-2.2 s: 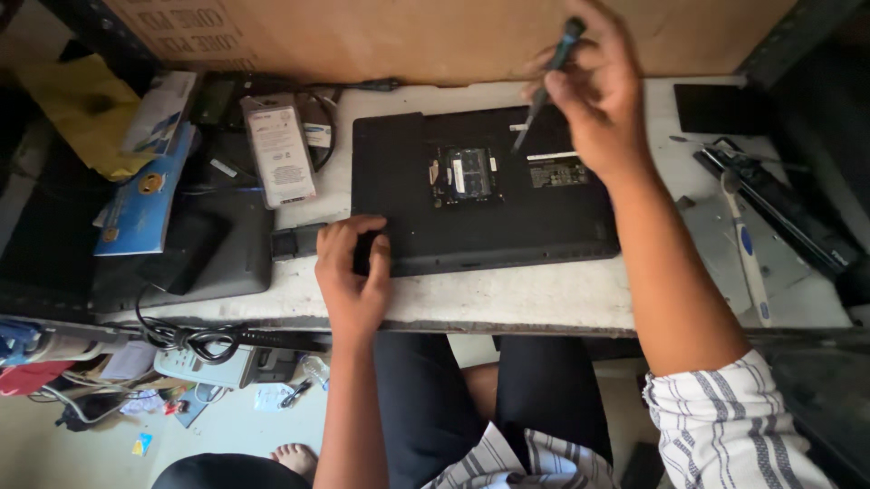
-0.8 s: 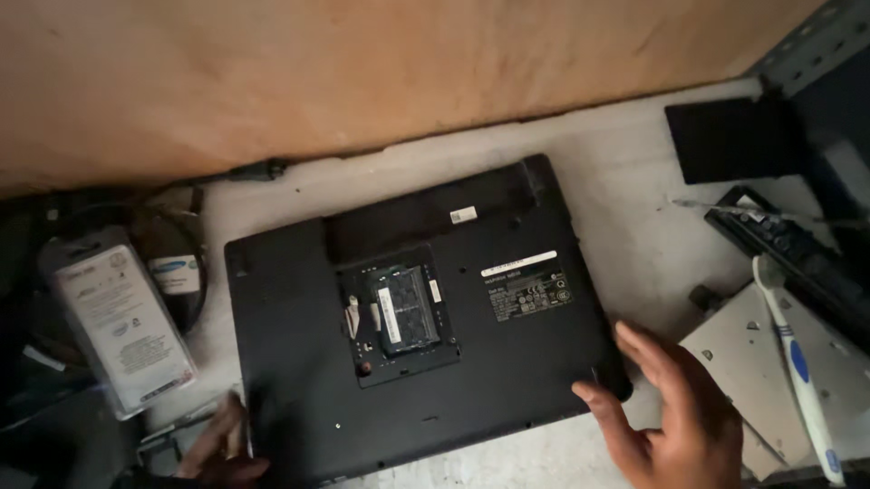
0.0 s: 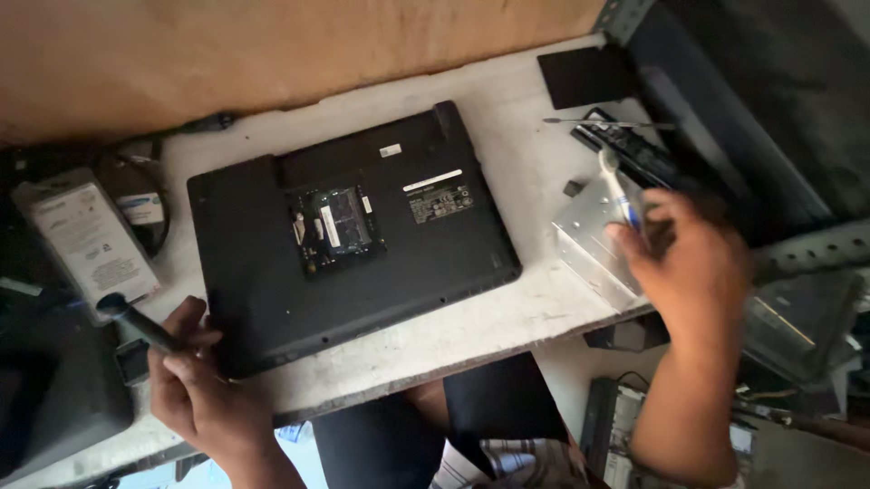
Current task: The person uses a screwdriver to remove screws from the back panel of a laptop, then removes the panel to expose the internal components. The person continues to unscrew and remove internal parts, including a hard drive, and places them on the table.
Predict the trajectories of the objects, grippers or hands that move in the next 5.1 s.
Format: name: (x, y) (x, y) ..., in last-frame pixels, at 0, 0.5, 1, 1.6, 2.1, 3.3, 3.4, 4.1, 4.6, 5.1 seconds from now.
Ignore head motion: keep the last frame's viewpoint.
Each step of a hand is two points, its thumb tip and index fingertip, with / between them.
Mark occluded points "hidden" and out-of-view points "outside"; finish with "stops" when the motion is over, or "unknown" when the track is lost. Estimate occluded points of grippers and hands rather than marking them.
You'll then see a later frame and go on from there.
green-handled screwdriver: (152, 333) (162, 330) (161, 335) (163, 328) (169, 324) (175, 310) (177, 306) (185, 304) (187, 302) (198, 309)
white and blue toothbrush: (625, 206) (591, 143) (585, 163) stops
silver optical drive: (598, 238) (598, 238) (604, 239) (594, 259) (597, 198) (535, 197) (533, 200) (498, 213) (498, 205) (494, 199)
left hand: (166, 351)/(193, 312) (175, 349)/(205, 317) (169, 357)/(204, 320) (178, 353)/(209, 320) (181, 348)/(215, 320) (188, 339)/(228, 322) (192, 336)/(227, 319) (194, 333)/(185, 298) (198, 332)/(189, 297) (204, 336)/(227, 317)
right hand: (621, 224)/(653, 197) (591, 158)/(604, 124) (614, 335)/(601, 250) (629, 294)/(631, 289) (683, 207)/(666, 189) (560, 197)/(564, 155) (557, 197)/(563, 160) (502, 215)/(499, 194) (494, 239)/(511, 209) (507, 237)/(512, 221)

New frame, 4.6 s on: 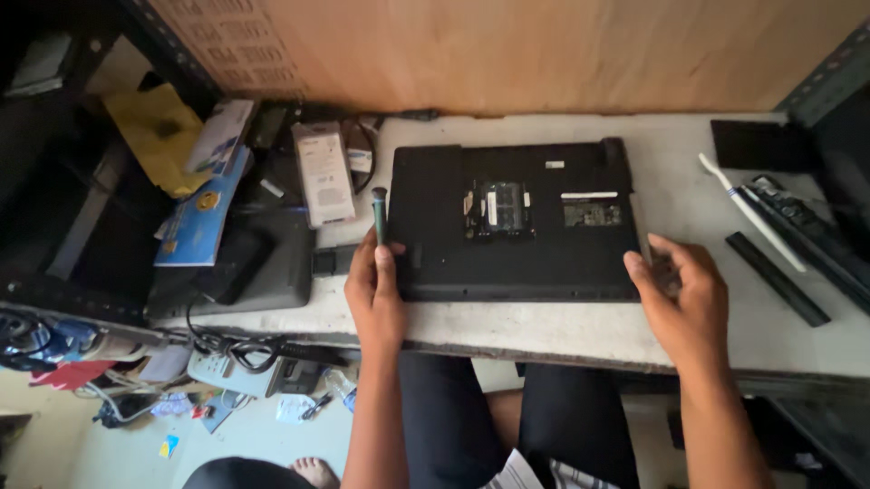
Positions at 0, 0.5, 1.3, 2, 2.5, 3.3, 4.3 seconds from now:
green-handled screwdriver: (381, 227) (390, 231) (441, 258) (591, 113) (552, 145) (530, 159) (489, 188)
left hand: (382, 248)/(380, 226) (389, 250)/(401, 247) (436, 275)/(426, 266) (328, 284)/(327, 275) (335, 281)/(342, 276) (376, 259)/(371, 239) (397, 248)/(377, 221)
right hand: (630, 259)/(652, 241) (642, 263)/(649, 253) (470, 257)/(453, 213) (627, 97)/(605, 108) (575, 123)/(566, 138) (538, 140)/(548, 112) (497, 180)/(516, 134)

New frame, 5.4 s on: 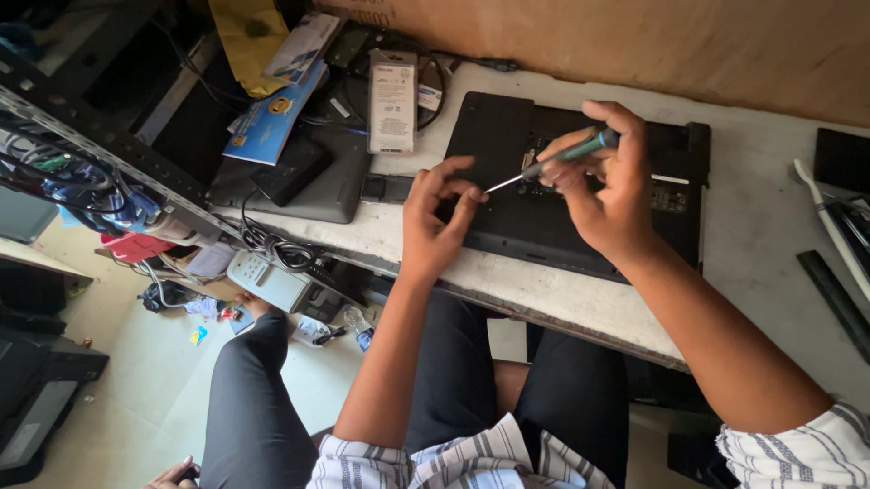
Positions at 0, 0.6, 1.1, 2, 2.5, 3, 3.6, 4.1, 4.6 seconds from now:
green-handled screwdriver: (551, 163) (618, 123) (640, 136) (638, 140) (636, 139) (632, 142) (637, 142) (634, 143) (628, 146)
left hand: (476, 194)/(468, 158) (469, 189)/(465, 159) (477, 190)/(480, 172) (479, 192)/(485, 178) (487, 201)/(494, 194) (701, 316)/(726, 262) (714, 310)/(729, 258) (722, 312)/(732, 260) (718, 306)/(726, 251)
right hand: (551, 163)/(590, 116) (608, 125)/(662, 61) (628, 141)/(650, 73) (625, 145)/(644, 77) (622, 146)/(642, 78) (619, 152)/(639, 78) (622, 150)/(647, 77) (620, 153)/(639, 80) (614, 143)/(621, 91)

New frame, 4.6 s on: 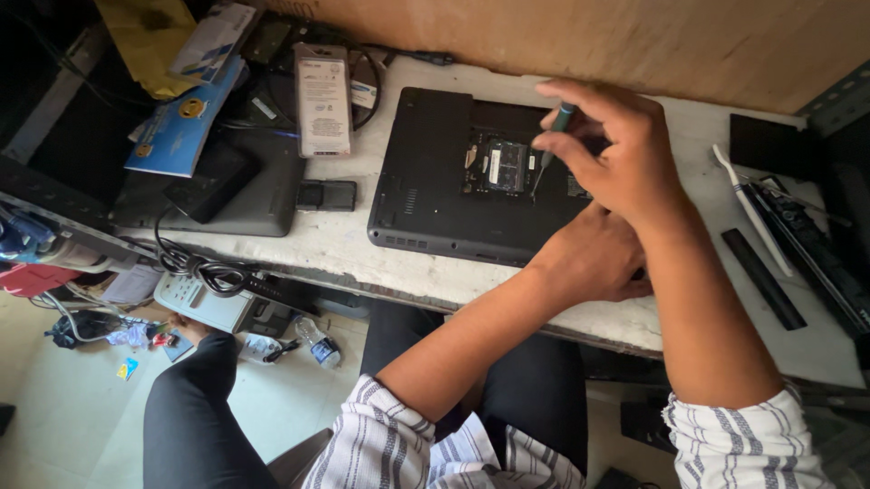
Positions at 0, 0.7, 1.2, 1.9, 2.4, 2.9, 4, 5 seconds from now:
left hand: (652, 289)/(655, 235) (651, 290)/(650, 235) (649, 287)/(652, 234) (647, 287)/(649, 240) (643, 293)/(639, 248) (630, 292)/(632, 247) (488, 216)/(474, 194) (270, 193)/(270, 161)
right hand: (541, 139)/(541, 85) (541, 124)/(540, 76) (546, 123)/(541, 78) (538, 143)/(530, 96) (543, 128)/(540, 85) (535, 133)/(550, 78) (544, 125)/(571, 69) (452, 190)/(459, 168)

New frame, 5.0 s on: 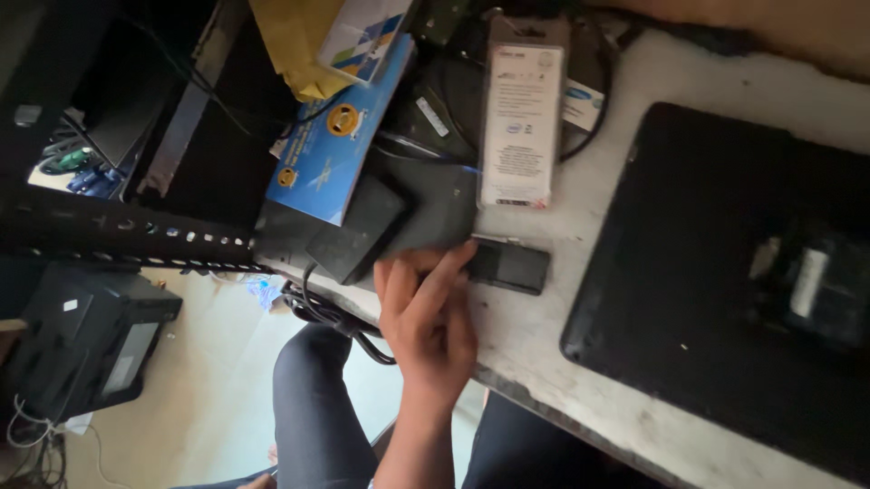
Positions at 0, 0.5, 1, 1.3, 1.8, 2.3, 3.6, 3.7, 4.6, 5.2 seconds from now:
left hand: (455, 281)/(466, 248) (477, 302)/(495, 241) (456, 316)/(457, 258) (484, 307)/(486, 245) (504, 283)/(497, 240) (517, 287)/(519, 245) (460, 318)/(457, 277) (470, 319)/(469, 276) (481, 320)/(486, 258) (497, 300)/(485, 238)
right hand: (672, 213)/(693, 179) (656, 206)/(677, 176) (721, 185)/(758, 148) outside unknown

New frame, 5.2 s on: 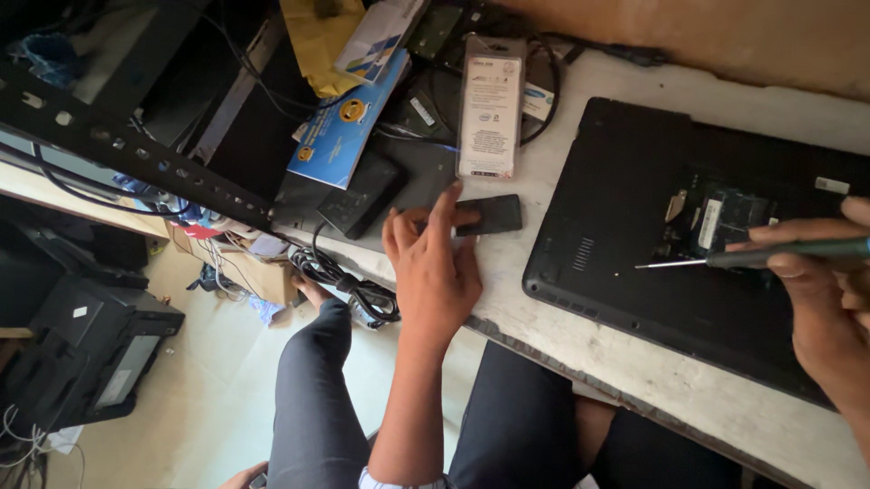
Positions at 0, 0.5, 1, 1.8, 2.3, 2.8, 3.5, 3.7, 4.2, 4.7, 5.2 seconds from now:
green-handled screwdriver: (759, 255) (762, 255) (767, 247) (763, 252) (734, 259) (737, 258) (745, 263) (745, 267) (763, 278) (758, 282) (748, 291)
left hand: (469, 242)/(455, 180) (483, 234)/(470, 206) (466, 216)/(487, 201) (465, 193)/(481, 180) (582, 275)/(595, 249) (606, 287)/(613, 269) (609, 289)/(609, 272) (607, 290)/(608, 277) (608, 294)/(603, 282) (609, 294)/(604, 283) (612, 305)/(609, 287)
right hand: (783, 252)/(798, 219) (771, 252)/(800, 215) (768, 240)/(824, 179) (777, 253)/(842, 191) (735, 263)/(791, 215) (753, 254)/(807, 205) (770, 262)/(824, 209) (771, 266)/(828, 213) (786, 281)/(856, 226) (776, 287)/(844, 231) (731, 307)/(841, 236)

